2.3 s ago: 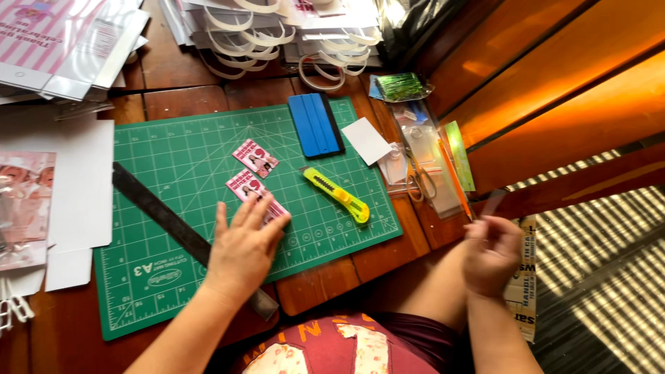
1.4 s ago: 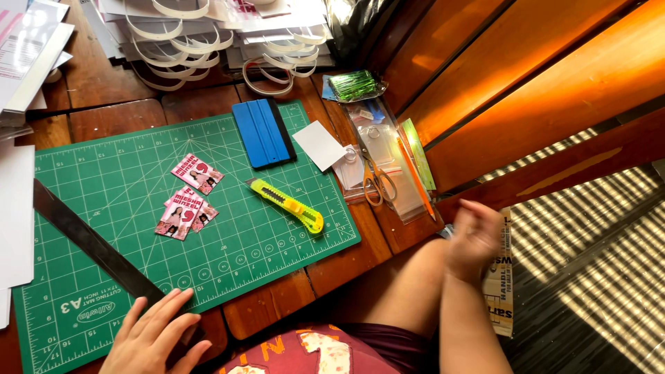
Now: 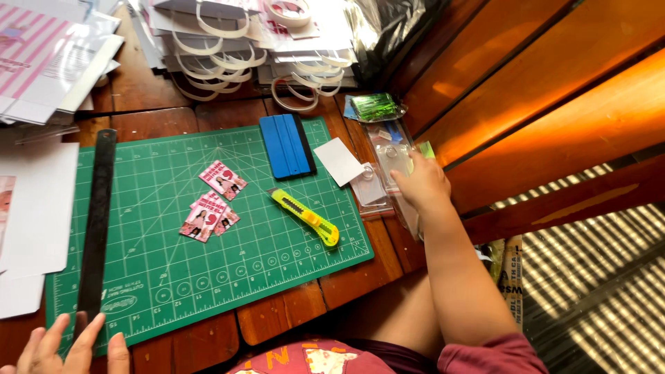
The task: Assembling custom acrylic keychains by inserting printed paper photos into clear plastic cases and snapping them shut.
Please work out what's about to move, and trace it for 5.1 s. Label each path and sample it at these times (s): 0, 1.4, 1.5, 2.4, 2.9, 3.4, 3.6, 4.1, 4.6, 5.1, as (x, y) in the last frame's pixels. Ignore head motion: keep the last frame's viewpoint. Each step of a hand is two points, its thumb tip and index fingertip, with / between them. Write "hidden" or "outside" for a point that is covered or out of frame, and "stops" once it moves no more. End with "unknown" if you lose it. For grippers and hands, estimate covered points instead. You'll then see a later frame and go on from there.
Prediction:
small clear zip bag: (396, 164) (221, 267) (219, 269) (191, 279) (180, 285) (223, 293) (214, 297) (208, 277) (203, 280) (215, 271)
clear acrylic keychain case: (396, 164) (220, 265) (218, 267) (193, 276) (181, 282) (208, 292) (218, 296) (214, 275) (211, 277) (229, 264)
left hand: (118, 336)/(96, 315) (202, 268)/(191, 251) (201, 271)/(186, 253) (224, 285)/(217, 290) (217, 283)/(212, 294) (216, 288)/(205, 307) (179, 281)/(178, 280) (176, 290)/(177, 270) (169, 283)/(167, 281) (192, 290)/(188, 280)
right hand: (392, 170)/(411, 154) (256, 259)/(248, 263) (253, 262)/(245, 265) (228, 286)/(232, 290) (221, 293)/(230, 293) (236, 283)/(225, 288) (243, 280)/(227, 291) (237, 263)/(238, 252) (229, 270)/(235, 266) (248, 250)/(253, 254)

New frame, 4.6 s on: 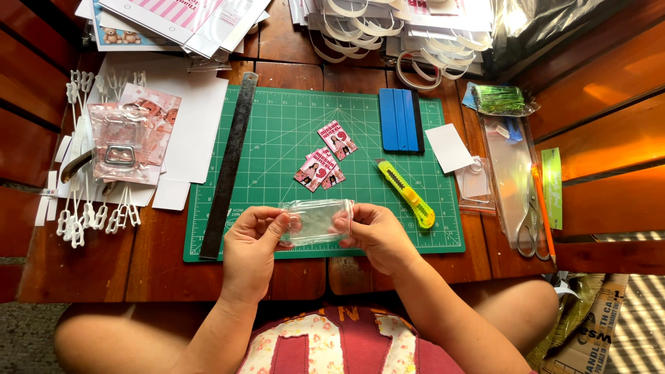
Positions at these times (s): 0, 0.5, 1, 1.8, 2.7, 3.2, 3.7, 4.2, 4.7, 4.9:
small clear zip bag: (317, 221) (330, 217) (220, 120) (229, 119) stops
clear acrylic keychain case: (316, 222) (335, 215) (366, 200) (346, 199) (302, 211) (314, 222) (312, 227) (289, 207) stops
clear acrylic cover plate: hidden hidden (367, 200) (347, 199) (263, 201) stops
left hand: (286, 216)/(284, 214) (304, 228)/(301, 218) (192, 131)/(183, 134) (317, 200)/(311, 195) (277, 186)/(302, 164) (290, 195)/(316, 172) (293, 193)/(322, 174) (265, 184)/(283, 163) stops
right hand: (334, 220)/(337, 219) (355, 207)/(356, 213) (390, 202)/(391, 202) (368, 200)/(374, 204) (308, 266)/(309, 214) (306, 261)/(312, 193) (324, 266)/(311, 246) (403, 322)/(406, 313) (352, 281)/(360, 289) (301, 285)/(313, 289)

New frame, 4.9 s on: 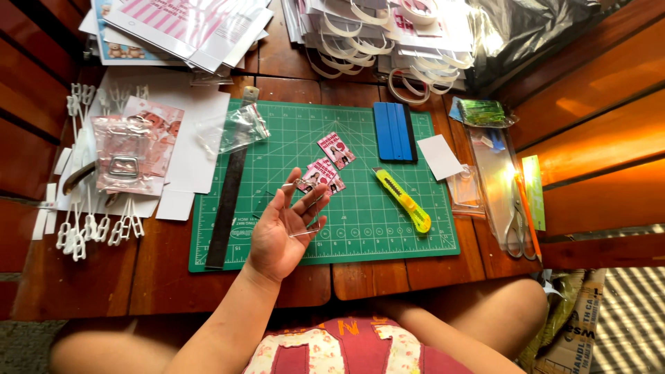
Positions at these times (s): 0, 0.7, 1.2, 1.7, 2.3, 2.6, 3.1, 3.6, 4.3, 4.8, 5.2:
clear acrylic keychain case: (302, 211) (300, 216) (300, 216) (303, 220) (303, 220) (326, 229) (357, 238) (352, 243) (345, 250) (344, 254) (344, 256)
left hand: (279, 191)/(297, 170) (279, 195)/(298, 175) (285, 196)/(301, 178) (285, 200)/(302, 181) (282, 201)/(302, 180) (312, 201)/(332, 183) (338, 225)/(367, 223) (349, 236)/(374, 228) (328, 223)/(351, 217) (343, 239)/(366, 232) (348, 244)/(371, 239)
right hand: (316, 291)/(325, 295) (274, 346)/(277, 331) (363, 299)/(351, 282) (402, 342)/(399, 335) (469, 270)/(459, 264) (351, 254)/(371, 247) (348, 247)/(367, 222) (368, 243)/(390, 218) (357, 263)/(379, 213) (365, 246)/(378, 214) (369, 245)/(392, 214)

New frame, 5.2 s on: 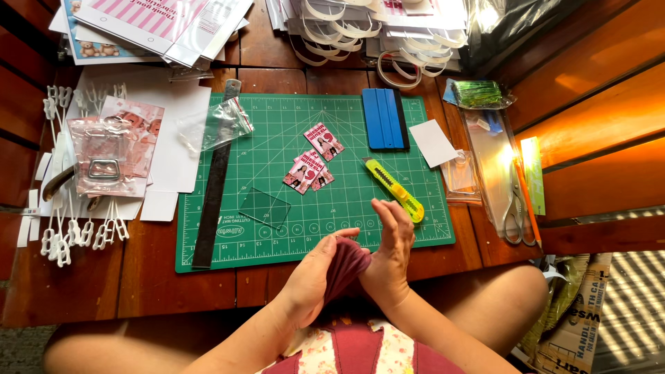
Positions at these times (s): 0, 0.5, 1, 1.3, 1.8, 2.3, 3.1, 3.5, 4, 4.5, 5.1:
pink printed photo card: (301, 176) (301, 176) (301, 176) (299, 174) (312, 180) (295, 214) (296, 222) stops
clear acrylic keychain case: (329, 248) (328, 252) (263, 206) (267, 211) (265, 208) (291, 213) (304, 220) (302, 220) stops
left hand: (333, 235)/(358, 230) (312, 227)/(338, 218) (233, 189)/(249, 163) (235, 194)/(250, 166) (236, 189)/(253, 162) (267, 190)/(289, 166) (284, 195)/(306, 172) (283, 196)/(303, 172) (291, 198)/(302, 173) (293, 202)/(300, 178) (292, 210)/(296, 178)
right hand: (356, 235)/(376, 203) (342, 254)/(357, 203) (312, 176)/(318, 158) (300, 189)/(310, 156) (327, 175)/(327, 157) (336, 252)/(316, 209) (309, 202)/(300, 201) (303, 205)/(305, 202) (300, 198)/(303, 181) (307, 204)/(303, 185) (303, 210)/(300, 189)

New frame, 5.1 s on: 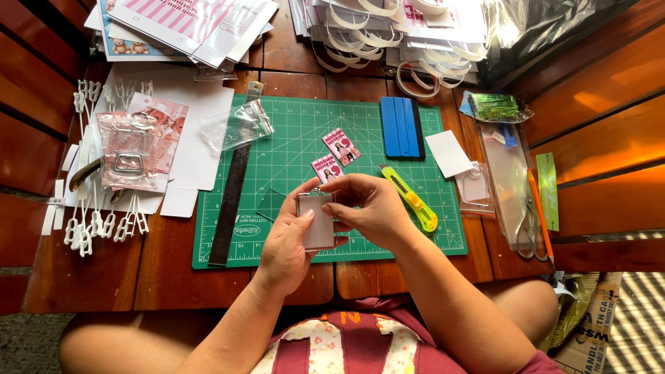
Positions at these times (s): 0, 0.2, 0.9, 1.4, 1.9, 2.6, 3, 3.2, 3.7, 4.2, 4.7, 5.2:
pink printed photo card: (317, 222) (317, 223) (223, 201) (267, 209) (310, 218) (309, 218) (309, 218) (308, 216) (307, 219) (309, 220) (316, 211) (314, 211)
clear acrylic keychain case: (317, 222) (317, 223) (223, 201) (267, 209) (310, 218) (309, 218) (309, 218) (308, 216) (307, 219) (309, 220) (316, 211) (314, 211)
clear acrylic cover plate: (271, 205) (271, 205) (283, 206) (332, 179) (319, 205) (310, 216) (309, 217) (308, 216) (307, 219) (309, 220) (316, 211) (314, 211)
left hand: (311, 211)/(317, 181) (311, 212)/(317, 181) (191, 186)/(213, 174) (242, 191)/(276, 184) (287, 191)/(314, 193) (287, 192)/(311, 195) (296, 197)/(308, 195) (298, 200)/(306, 193) (305, 207)/(312, 199) (312, 206)/(313, 206) (321, 209)/(318, 211) (317, 210)/(314, 212)
right hand: (322, 213)/(320, 191) (323, 213)/(321, 191) (279, 222)/(286, 193) (325, 192)/(316, 165) (313, 217)/(312, 189) (309, 211)/(308, 190) (307, 213)/(307, 192) (315, 202)/(316, 181) (315, 203)/(318, 198) (317, 202)/(320, 198) (325, 224)/(329, 221) (321, 223)/(328, 220)

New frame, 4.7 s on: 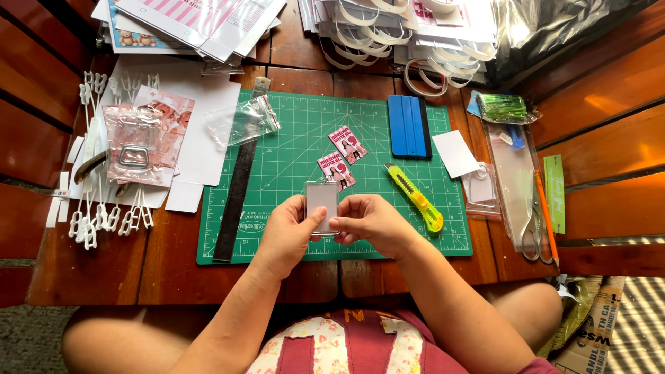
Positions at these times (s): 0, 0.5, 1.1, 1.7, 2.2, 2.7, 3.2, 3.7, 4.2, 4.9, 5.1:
pink printed photo card: (321, 209) (319, 209) (328, 217) (332, 214) (334, 217) (336, 220) (335, 240) (332, 208) (323, 209) (325, 210) (322, 215)
clear acrylic keychain case: (321, 209) (319, 209) (328, 217) (332, 214) (334, 217) (336, 219) (335, 239) (332, 208) (323, 209) (325, 210) (322, 215)
clear acrylic cover plate: (321, 209) (319, 209) (328, 217) (332, 214) (334, 217) (336, 220) (335, 240) (332, 208) (323, 209) (325, 210) (322, 215)
left hand: (327, 207)/(323, 210) (323, 208)/(320, 210) (330, 209)/(323, 208) (324, 203)/(324, 199) (329, 210)/(325, 199) (328, 211)/(325, 203) (326, 209)/(328, 209) (329, 198)/(328, 187) (325, 204)/(321, 192) (320, 196)/(323, 194) (314, 197)/(315, 190)
right hand: (330, 223)/(334, 220) (326, 222)/(333, 219) (327, 199)/(326, 202) (335, 194)/(333, 201) (333, 206)/(330, 199) (337, 205)/(335, 204) (332, 209)/(331, 210) (347, 184)/(344, 190) (338, 198)/(336, 189) (344, 193)/(341, 192) (341, 202)/(339, 199)

